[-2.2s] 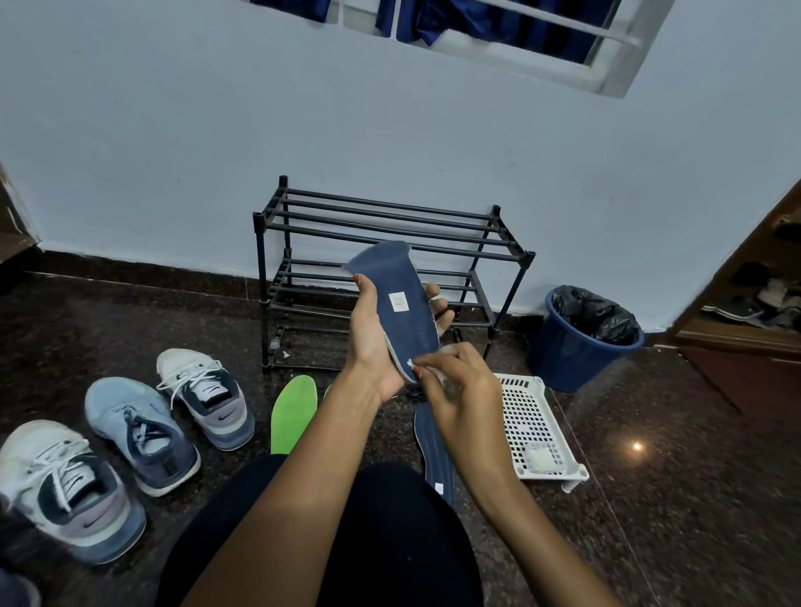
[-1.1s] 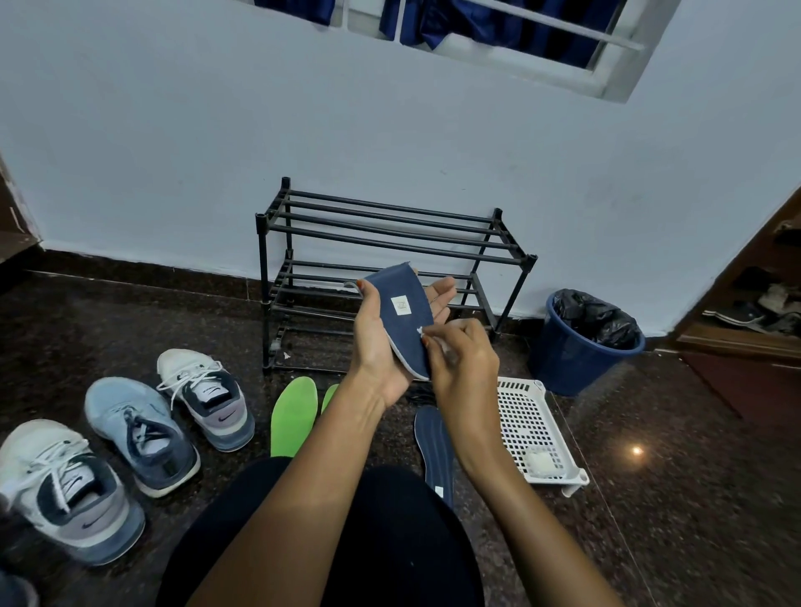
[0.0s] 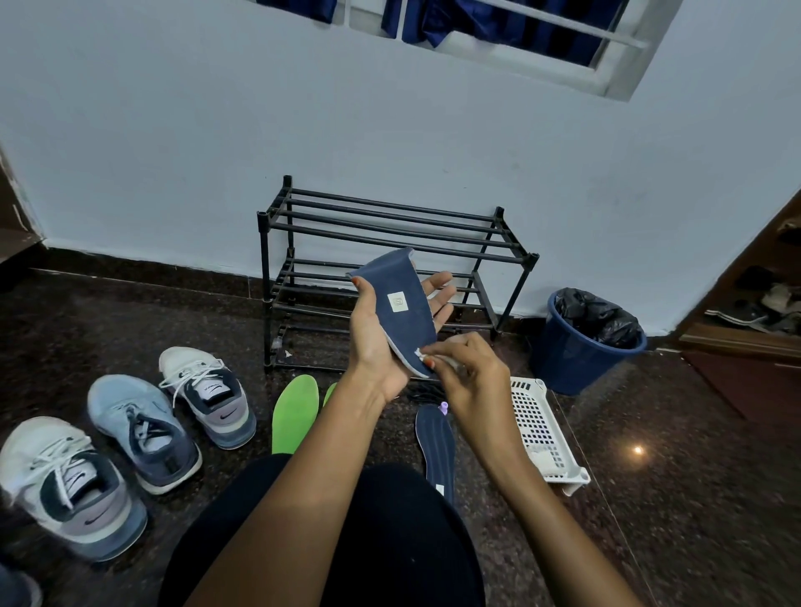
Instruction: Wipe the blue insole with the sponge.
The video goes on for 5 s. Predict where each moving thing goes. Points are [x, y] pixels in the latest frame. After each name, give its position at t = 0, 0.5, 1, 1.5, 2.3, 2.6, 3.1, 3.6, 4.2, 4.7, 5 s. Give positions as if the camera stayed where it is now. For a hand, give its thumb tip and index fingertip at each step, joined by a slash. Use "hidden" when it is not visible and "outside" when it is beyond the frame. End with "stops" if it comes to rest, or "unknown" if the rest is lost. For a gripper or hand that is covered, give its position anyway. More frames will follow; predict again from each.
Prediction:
plain navy blue insole: [398, 303] [402, 306] [399, 304] [409, 306] [405, 300] [415, 301] [404, 300] [407, 299] [422, 295] [417, 318] [404, 384]
small white sponge wipe: [422, 354] [424, 352] [419, 353] [416, 347] [404, 346] [412, 329] [401, 350] [410, 331] [461, 354] [456, 398] [433, 448]
left hand: [360, 272]/[427, 270] [362, 274]/[431, 272] [362, 274]/[428, 273] [375, 269]/[458, 289] [375, 267]/[447, 280] [378, 269]/[468, 289] [374, 266]/[443, 278] [374, 269]/[461, 286] [411, 275]/[463, 281] [403, 279]/[413, 270] [393, 367]/[399, 343]
right hand: [430, 358]/[418, 350] [435, 355]/[423, 346] [427, 358]/[417, 345] [424, 348]/[413, 340] [412, 355]/[400, 341] [421, 333]/[411, 322] [407, 357]/[395, 347] [419, 343]/[410, 328] [443, 343]/[439, 334] [441, 389]/[443, 380] [421, 443]/[423, 435]

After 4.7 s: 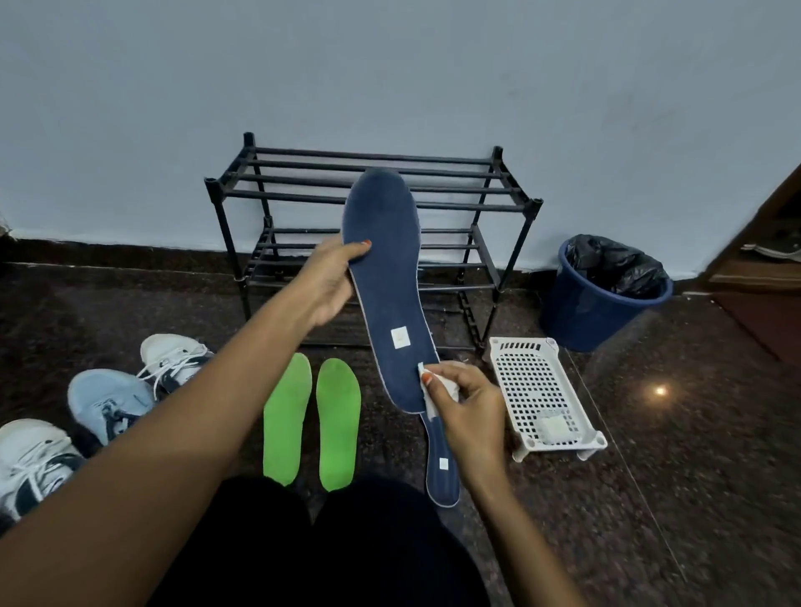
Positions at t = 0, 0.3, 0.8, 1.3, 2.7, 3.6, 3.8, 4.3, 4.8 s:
plain navy blue insole: [389, 290] [389, 355] [380, 412] [388, 419] [393, 425] stops
navy blue insole with faint stripes: [441, 446] [441, 446] [441, 446] [441, 446] [441, 435] [470, 371] [487, 348] [450, 411] [424, 456]
small white sponge wipe: [437, 386] [424, 433] [403, 477] [404, 483] [466, 440] [506, 366] [528, 340] [514, 382] [531, 400]
left hand: [369, 245]/[379, 232] [377, 344]/[383, 316] [368, 417]/[368, 392] [375, 423]/[368, 397] [438, 439]/[438, 430] [440, 374]/[453, 358] [446, 334]/[462, 321] [358, 244]/[443, 265] [340, 254]/[448, 274]
right hand: [420, 375]/[420, 366] [411, 428]/[411, 421] [395, 474]/[393, 465] [397, 478]/[396, 469] [458, 437]/[460, 428] [490, 360]/[491, 345] [511, 334]/[512, 314] [486, 372]/[482, 339] [514, 369]/[500, 335]

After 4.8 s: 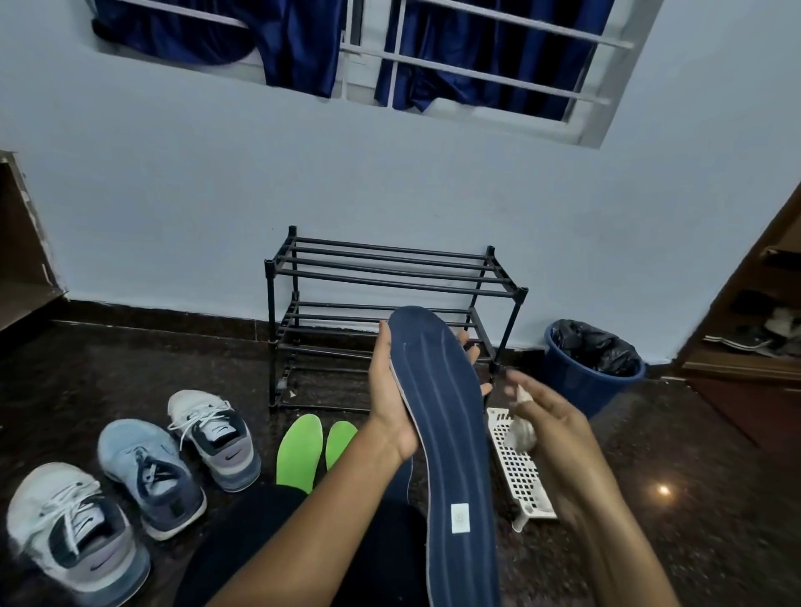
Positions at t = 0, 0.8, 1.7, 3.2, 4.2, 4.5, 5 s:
small white sponge wipe: [522, 419] [413, 338] [418, 341] [408, 342] [406, 322] [403, 328] [426, 321]
left hand: [393, 317]/[462, 335] [391, 325]/[449, 329] [403, 328]/[451, 333] [401, 329]/[432, 312] [409, 328]/[446, 321] [399, 323]/[439, 315] [404, 321]/[444, 322]
right hand: [509, 399]/[499, 373] [416, 346]/[414, 334] [423, 343]/[418, 340] [416, 344]/[407, 341] [413, 323]/[405, 320] [410, 331]/[400, 327] [432, 322]/[425, 320]

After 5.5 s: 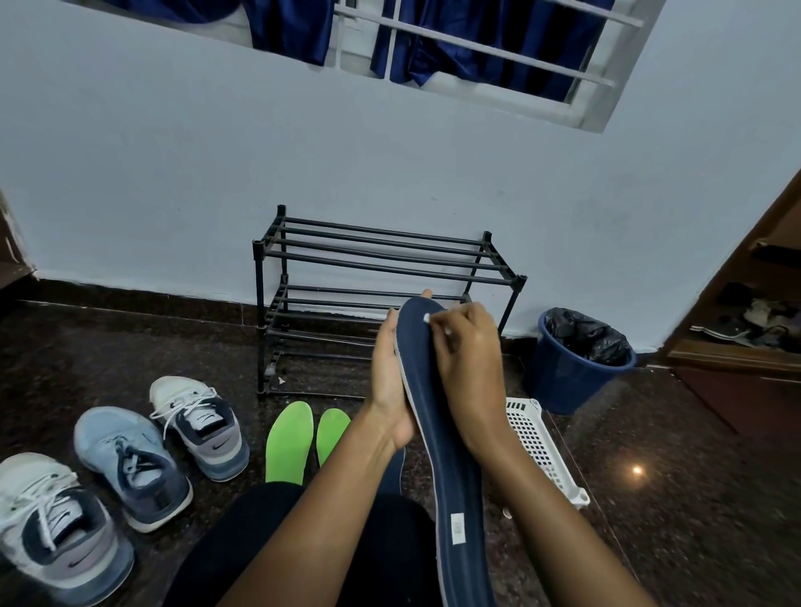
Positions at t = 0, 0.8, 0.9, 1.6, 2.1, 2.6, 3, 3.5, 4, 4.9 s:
navy blue insole with faint stripes: [452, 454] [450, 457] [441, 458] [436, 448] [444, 448] [444, 446] [449, 444] stops
small white sponge wipe: [428, 319] [429, 325] [413, 338] [412, 348] [423, 344] [425, 332] [432, 321] stops
left hand: [406, 310]/[450, 308] [404, 307]/[438, 301] [407, 310]/[436, 302] [391, 318]/[428, 294] [398, 323]/[457, 317] [395, 324]/[451, 314] [402, 323]/[449, 325] [403, 325]/[450, 323] [401, 328]/[449, 325] [401, 331]/[444, 334]
right hand: [435, 320]/[428, 318] [437, 329]/[431, 326] [421, 340]/[415, 337] [420, 354]/[415, 350] [430, 346]/[428, 343] [430, 336]/[426, 332] [440, 324]/[435, 321] [443, 321]/[439, 318] stops

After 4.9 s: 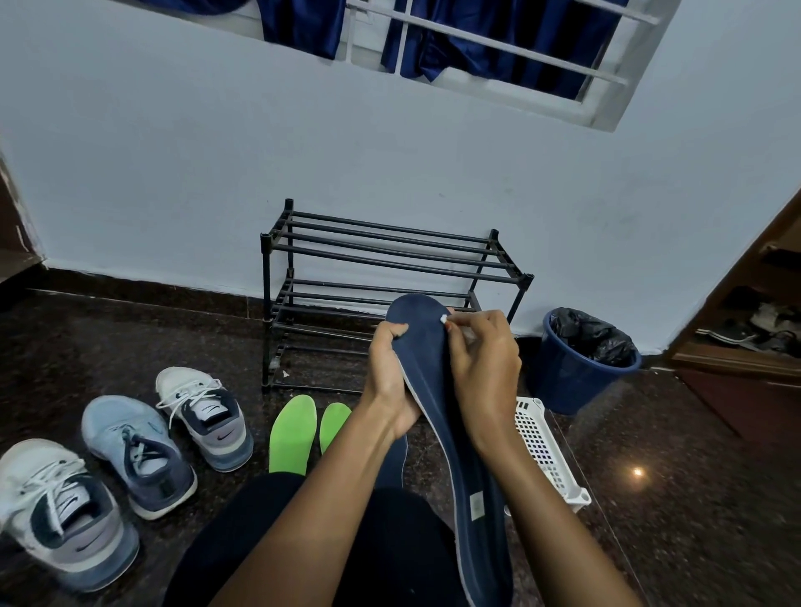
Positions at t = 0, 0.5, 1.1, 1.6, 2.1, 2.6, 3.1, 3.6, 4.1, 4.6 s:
navy blue insole with faint stripes: [459, 441] [462, 439] [464, 437] [463, 434] [444, 433] stops
small white sponge wipe: [446, 319] [436, 322] [437, 324] [458, 319] [415, 359] [414, 348] [422, 334] [421, 332] [421, 327] [431, 336]
left hand: [408, 326]/[451, 330] [409, 326]/[454, 332] [411, 324]/[457, 334] [448, 328]/[483, 339] [381, 299]/[463, 324] [389, 300]/[470, 329] [396, 304]/[468, 334] [393, 307]/[461, 335] [389, 303]/[457, 330] [385, 298]/[466, 325]
right hand: [455, 320]/[446, 317] [443, 324]/[438, 324] [443, 329]/[437, 325] [462, 323]/[457, 314] [419, 360]/[410, 357] [421, 350]/[413, 348] [430, 339]/[420, 335] [429, 337]/[418, 334] [429, 330]/[421, 328] [438, 340]/[428, 336]

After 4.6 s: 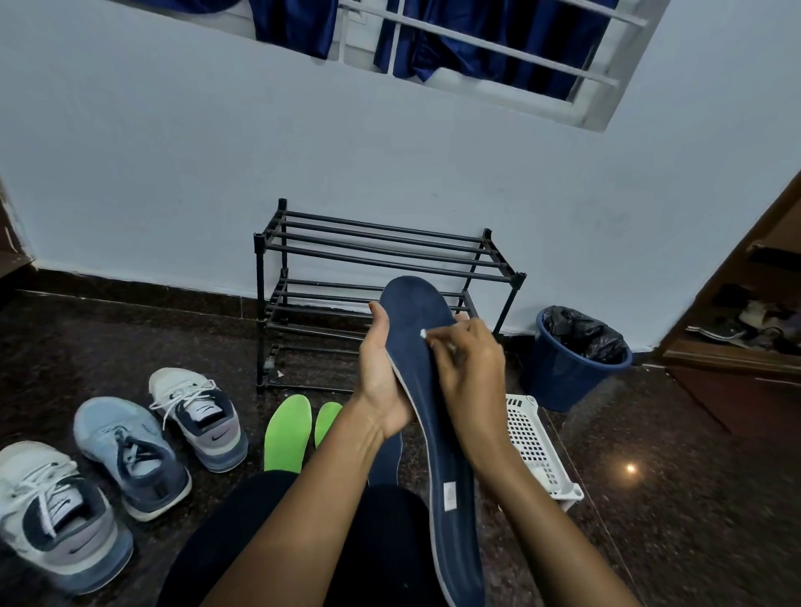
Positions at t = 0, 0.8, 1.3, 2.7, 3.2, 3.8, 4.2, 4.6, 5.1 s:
navy blue insole with faint stripes: [441, 432] [428, 429] [443, 429] [441, 429] [440, 429] [429, 430] [425, 430] [422, 432] [415, 433]
small white sponge wipe: [424, 334] [404, 358] [438, 319] [441, 319] [434, 326] [417, 344] [406, 356] [403, 363] [396, 368]
left hand: [378, 297]/[459, 323] [371, 297]/[455, 314] [383, 301]/[455, 327] [376, 300]/[448, 324] [376, 300]/[448, 326] [366, 296]/[441, 318] stops
right hand: [431, 338]/[421, 334] [413, 363]/[404, 360] [447, 321]/[439, 317] [448, 325]/[438, 319] [441, 331]/[432, 325] [426, 351]/[414, 345] [415, 362]/[404, 358] [411, 367]/[402, 363] [406, 375]/[396, 368]

